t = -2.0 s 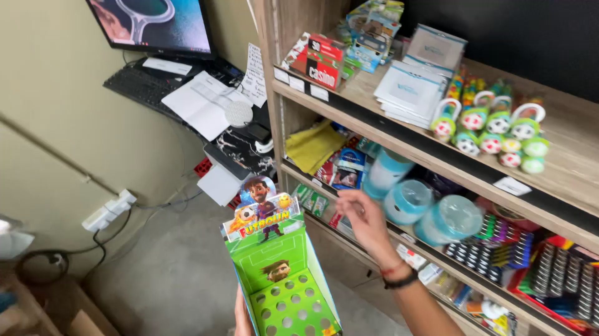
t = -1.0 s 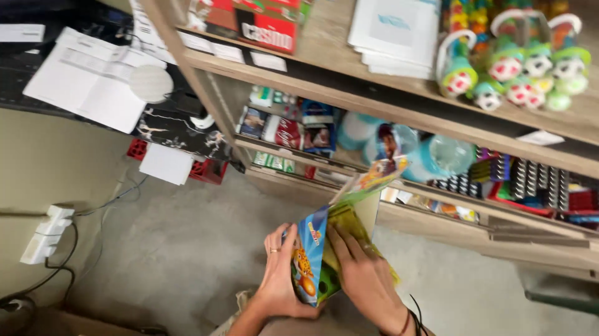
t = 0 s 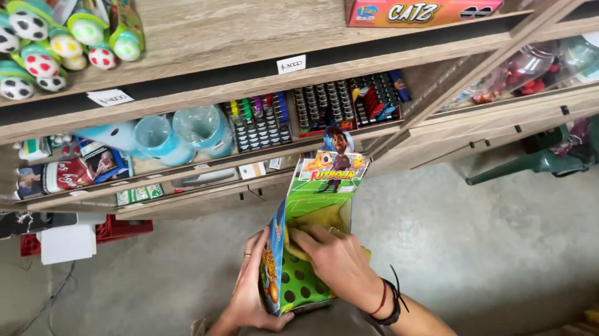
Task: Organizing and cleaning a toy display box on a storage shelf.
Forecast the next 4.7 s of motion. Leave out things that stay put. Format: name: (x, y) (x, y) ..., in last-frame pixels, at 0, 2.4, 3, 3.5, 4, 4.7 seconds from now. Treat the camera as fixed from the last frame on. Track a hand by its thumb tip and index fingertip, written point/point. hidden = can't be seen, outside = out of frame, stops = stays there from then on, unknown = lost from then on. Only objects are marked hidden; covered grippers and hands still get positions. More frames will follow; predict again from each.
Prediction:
green soccer display box: (314, 233) hidden (84, 306) (231, 212) (186, 30) outside
yellow cleaning cloth: (320, 229) (128, 260) outside stops
right hand: (295, 248)/(296, 232) (161, 233)/(154, 219) (66, 197)/(64, 182) (289, 242)/(288, 222) (339, 95)/(316, 89) outside

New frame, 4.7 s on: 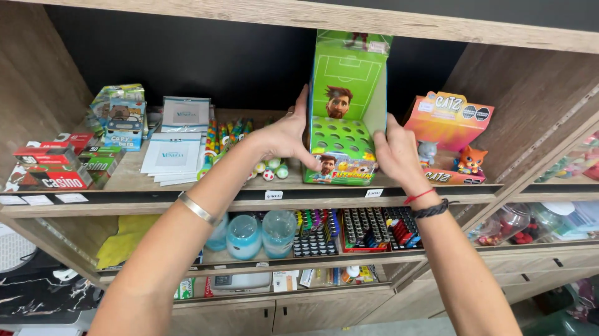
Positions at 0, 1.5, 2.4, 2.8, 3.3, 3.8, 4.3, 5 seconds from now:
candy tube with black-and-white soccer ball: hidden (314, 95) (401, 116) (395, 116) (391, 123) (391, 134) (386, 133) (386, 131)
left hand: (323, 168)/(306, 84) (316, 112)/(315, 80) (361, 137)/(349, 136) (332, 168)/(333, 159) (337, 167)/(335, 164) (336, 172)/(333, 163) (330, 172)/(327, 165) (260, 162)/(267, 151)
right hand: (377, 133)/(375, 125) (421, 149)/(427, 141) (383, 139)/(394, 135) (383, 141)/(387, 119) (376, 148)/(389, 135) (387, 136)/(392, 110) (389, 118)/(389, 114) (421, 230)/(426, 175)

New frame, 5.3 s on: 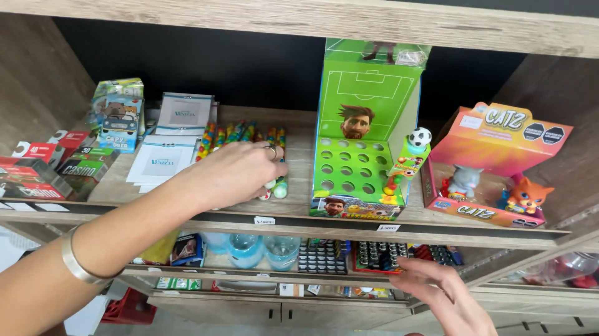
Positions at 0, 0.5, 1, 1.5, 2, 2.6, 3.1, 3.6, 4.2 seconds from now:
candy tube with black-and-white soccer ball: (236, 155) (236, 155) (234, 151) (319, 279) (338, 269) (551, 149) (446, 114) (436, 115) (420, 119)
left hand: (261, 189)/(273, 171) (192, 175)/(228, 161) (222, 169)/(225, 159) (274, 314)/(298, 286) (354, 307)/(354, 250) (353, 180)/(349, 178) (340, 195)/(343, 189) stops
right hand: (395, 327)/(391, 286) (427, 282)/(417, 269) (422, 288)/(412, 273) (368, 315)/(389, 293) (338, 297)/(361, 260) (535, 147)/(561, 132) (433, 125)/(433, 117) (424, 129)/(416, 122) (425, 111)/(417, 90)

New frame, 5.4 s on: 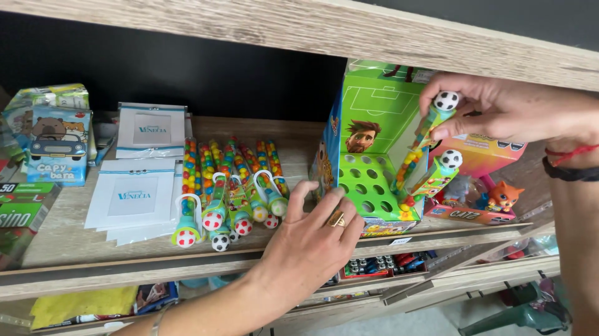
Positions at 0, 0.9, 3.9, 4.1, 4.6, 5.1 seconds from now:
candy tube with black-and-white soccer ball: (424, 138) (422, 143) (434, 173) stops
candy tube with black-and-white soccer ball: (220, 229) (220, 229) (227, 230) (221, 223) outside (529, 334)
left hand: (345, 224)/(350, 216) (338, 227)/(345, 209) (230, 233)/(248, 220) (215, 219)/(215, 196) outside outside

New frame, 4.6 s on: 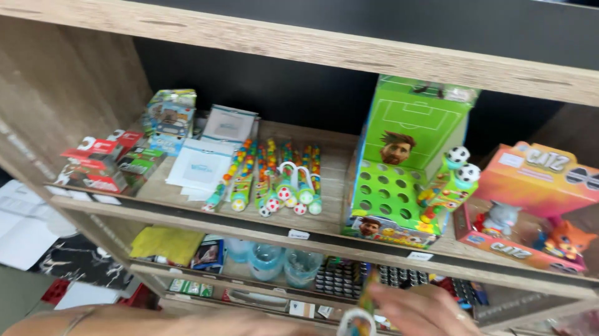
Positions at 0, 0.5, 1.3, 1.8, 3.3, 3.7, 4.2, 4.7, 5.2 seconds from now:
candy tube with black-and-white soccer ball: (363, 306) (479, 305) (470, 134) (441, 141) (433, 151) stops
candy tube with red-and-white soccer ball: (285, 175) (285, 175) (285, 175) (285, 175) (285, 175) (285, 175) (279, 174) (271, 173) (313, 215)
left hand: (322, 306)/(337, 301) (413, 297)/(417, 289) (384, 221)/(377, 208) (382, 221)/(377, 205) (386, 224)/(378, 208) (384, 223)/(377, 208) (269, 192)/(283, 179) (268, 180)/(274, 170) (349, 331)/(370, 315)
right hand: (387, 316)/(378, 295) (450, 328)/(466, 287) (501, 116)/(492, 126) (465, 134)/(461, 146) (475, 146)/(468, 143) (481, 154)/(450, 154) unknown

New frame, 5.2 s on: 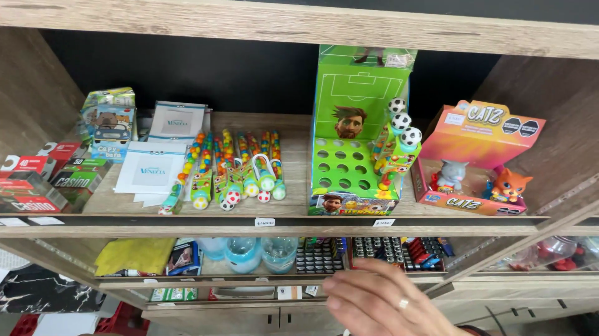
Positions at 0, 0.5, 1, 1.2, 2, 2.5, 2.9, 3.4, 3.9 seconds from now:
candy tube with red-and-white soccer ball: (273, 205) (328, 246) (413, 148) (407, 147) (393, 136) (380, 138) (383, 147) (378, 159) (376, 156)
left hand: (315, 318)/(331, 299) (334, 264)/(337, 226) (385, 202)/(390, 125) (368, 190)/(368, 179) (344, 194)/(335, 179) (342, 199)/(338, 184) (343, 196)/(341, 183) (344, 197)/(339, 185) (222, 166)/(231, 162)
right hand: (340, 327)/(334, 302) (347, 267)/(352, 221) (396, 181)/(397, 142) (395, 175)/(397, 128) (406, 118)/(410, 100) (388, 123)/(385, 111) (402, 138)/(395, 132) (393, 162)/(382, 156) (422, 191)/(413, 138)

